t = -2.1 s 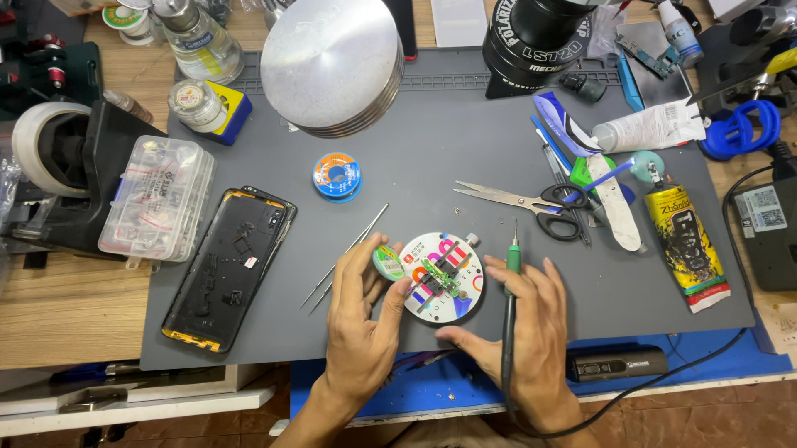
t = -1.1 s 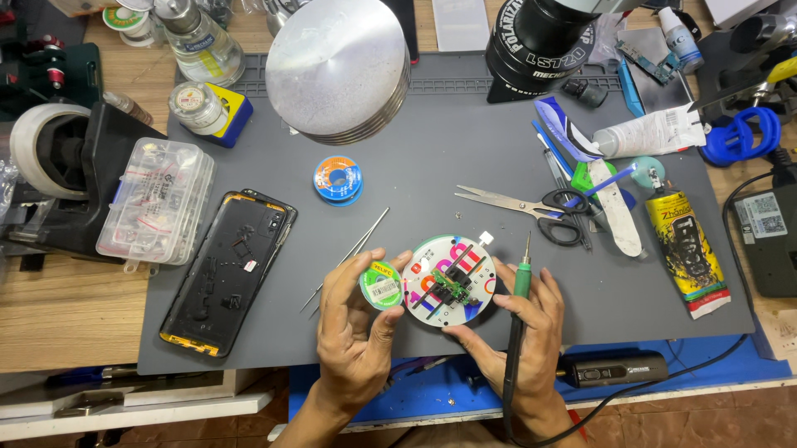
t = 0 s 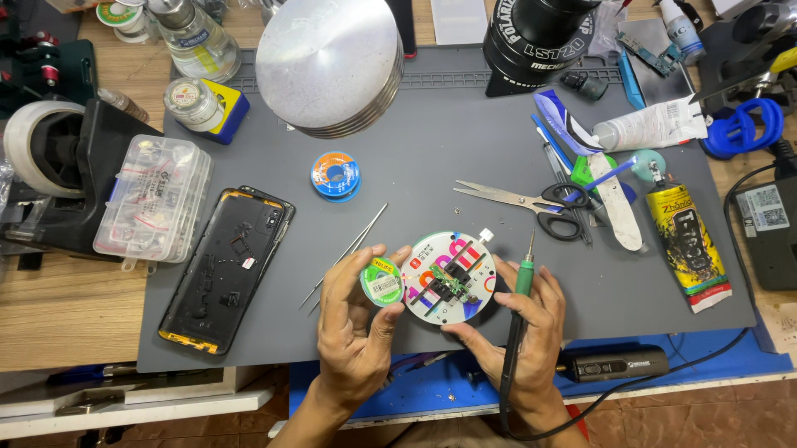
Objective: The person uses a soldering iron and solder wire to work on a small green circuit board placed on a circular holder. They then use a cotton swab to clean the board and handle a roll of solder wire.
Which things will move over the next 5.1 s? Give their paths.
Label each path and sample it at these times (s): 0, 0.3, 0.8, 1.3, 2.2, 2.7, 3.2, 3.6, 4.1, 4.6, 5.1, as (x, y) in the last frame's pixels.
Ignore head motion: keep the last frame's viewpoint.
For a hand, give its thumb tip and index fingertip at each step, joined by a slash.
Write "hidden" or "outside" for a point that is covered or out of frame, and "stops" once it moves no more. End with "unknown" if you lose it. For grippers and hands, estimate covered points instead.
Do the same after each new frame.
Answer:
round white holder with green circuit board: (448, 277) (450, 278) (450, 278) (450, 278) (446, 271) (451, 266) (451, 266) (451, 266) (451, 266) (446, 268) (406, 239)
soldering iron with green grip: (518, 311) (520, 313) (522, 317) (522, 317) (533, 308) outside outside outside hidden hidden hidden
small green solder wick spool: (382, 281) (383, 283) (383, 283) (384, 282) (391, 260) (391, 235) (392, 211) (392, 192) (413, 152) (410, 165) (410, 165)
left hand: (391, 308)/(367, 255) (393, 309)/(368, 256) (393, 312)/(370, 256) (394, 308)/(369, 255) (404, 286)/(388, 236) unknown
right hand: (446, 327)/(501, 301) (446, 326)/(500, 302) (448, 325)/(502, 305) (449, 325)/(503, 306) (441, 318)/(493, 282) outside outside outside (676, 302)/(694, 268) (450, 313)/(450, 216) (410, 295)/(458, 202)

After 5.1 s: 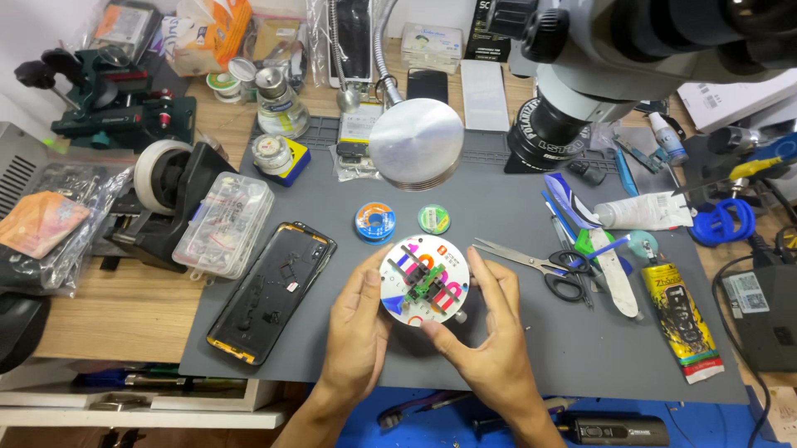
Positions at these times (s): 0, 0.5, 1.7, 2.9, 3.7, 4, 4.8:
round white holder with green circuit board: (425, 280) (437, 280) (443, 289) (455, 315) stops
left hand: (374, 272)/(395, 251) (387, 275)/(408, 244) (392, 280)/(413, 245) (367, 280)/(376, 272) (355, 282)/(363, 266) (354, 282)/(360, 265) (385, 307)/(394, 290)
right hand: (424, 326)/(472, 252) (435, 327)/(484, 269) (433, 338)/(492, 284) (480, 326)/(498, 295) (562, 227)/(569, 231) (572, 233)/(570, 238) (591, 292)/(573, 272)

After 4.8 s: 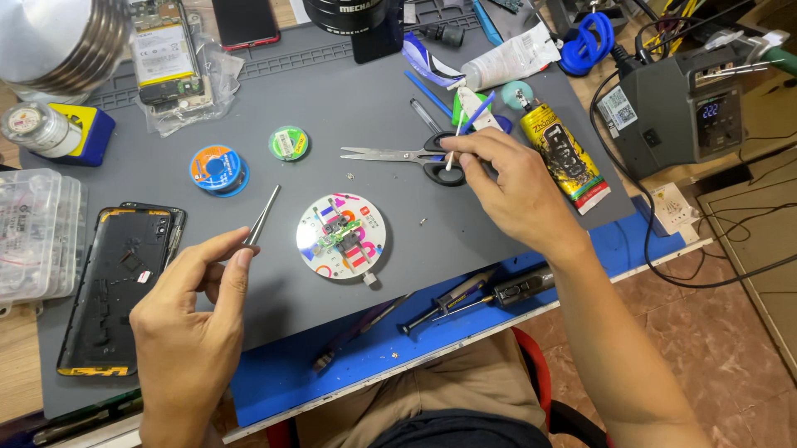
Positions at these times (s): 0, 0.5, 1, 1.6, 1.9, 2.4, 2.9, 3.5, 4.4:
white cotton swab: (453, 147) (438, 200) (409, 223) (404, 218) (326, 193) hidden hidden hidden hidden
clear glass bottle with metal pump top: (18, 59) (18, 59) (18, 59) (18, 59) (18, 59) (18, 59) (3, 46) (192, 86) (248, 106)
left hand: (239, 257)/(245, 235) (283, 260)/(288, 238) (296, 238)/(300, 218) (278, 242)/(281, 220) (261, 248)/(267, 225) (229, 266)/(229, 240) (217, 265)/(221, 239) (244, 254)/(251, 233) (249, 252)/(257, 231)
right hand: (462, 158)/(442, 145) (441, 203)/(441, 199) (409, 226)/(411, 226) (414, 223)/(404, 218) (344, 207)/(328, 195) (22, 88)/(9, 15) (2, 68)/(24, 25) (178, 99)/(218, 55) (251, 90)/(274, 50)

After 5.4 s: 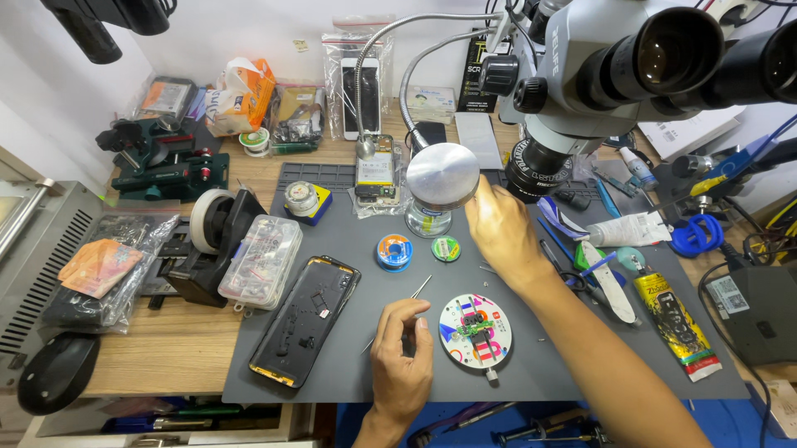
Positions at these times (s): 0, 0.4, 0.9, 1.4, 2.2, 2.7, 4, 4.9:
white cotton swab: hidden hidden (464, 239) (505, 338) (496, 342) (491, 341) (497, 336) (500, 338)
left hand: (417, 322)/(428, 307) (420, 323)/(430, 308) (437, 340)/(440, 306) (459, 337)/(457, 326) stops
right hand: (472, 197)/(478, 198) (461, 196)/(467, 196) (481, 244)/(470, 235) (503, 340)/(503, 336) (495, 348)/(495, 342) (492, 345)/(491, 340) (500, 337)/(498, 336) (497, 337)/(496, 338)

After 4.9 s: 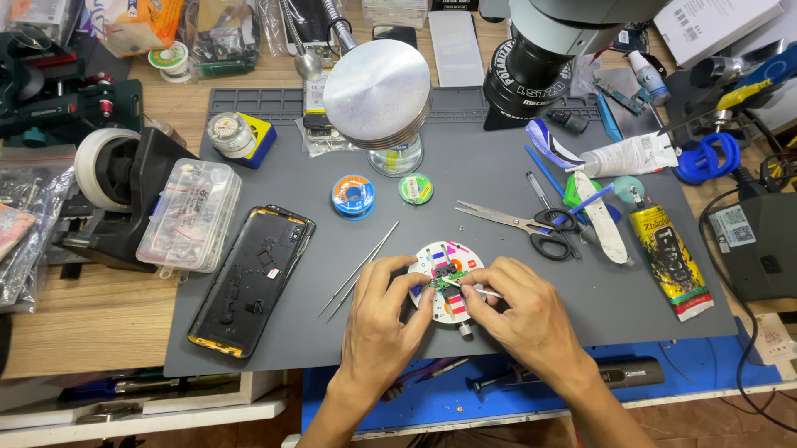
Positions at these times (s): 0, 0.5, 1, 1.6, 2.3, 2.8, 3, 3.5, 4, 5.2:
white cotton swab: (473, 289) (473, 289) (474, 300) (465, 297) (500, 286) (497, 301) (490, 301) (489, 298) (482, 297) (512, 297)
left hand: (429, 292)/(426, 280) (429, 291)/(425, 282) (429, 291)/(426, 282) (429, 291)/(426, 282) (461, 329)/(425, 251) (459, 335)/(438, 286) (460, 334)/(440, 288) (459, 334)/(440, 290) (458, 333)/(439, 291) (457, 333)/(433, 287)
right hand: (470, 288)/(469, 289) (473, 289)/(472, 286) (472, 296)/(470, 295) (466, 297)/(465, 293) (503, 289)/(496, 275) (494, 306)/(495, 298) (489, 306)/(490, 296) (482, 301)/(486, 297) (479, 298)/(479, 294) (500, 295)/(497, 287)

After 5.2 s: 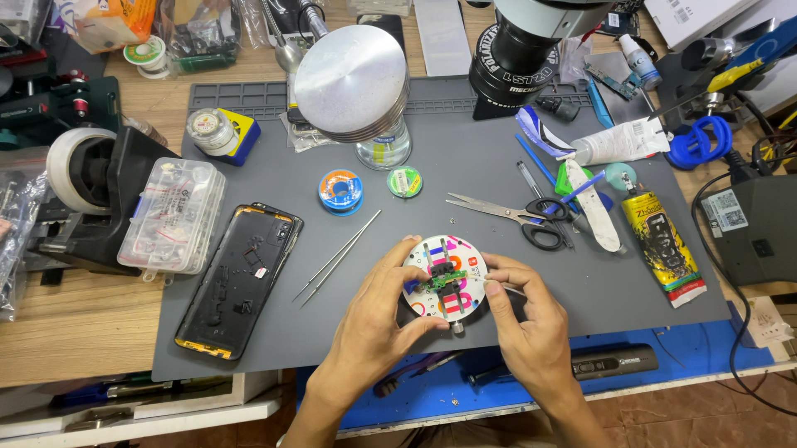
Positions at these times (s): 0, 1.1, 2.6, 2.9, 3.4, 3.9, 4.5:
round white holder with green circuit board: (445, 279) (418, 272) (416, 252) stops
white cotton swab: (504, 287) (494, 257) (431, 283) (442, 283) (443, 285) (442, 286) (442, 293)
left hand: (449, 325)/(425, 280) (373, 265)/(375, 237) (423, 296)/(400, 249) stops
right hand: (492, 286)/(489, 278) (500, 266)/(493, 262) (435, 287)/(436, 279) (438, 284)/(437, 279) (440, 287)/(441, 284) stops

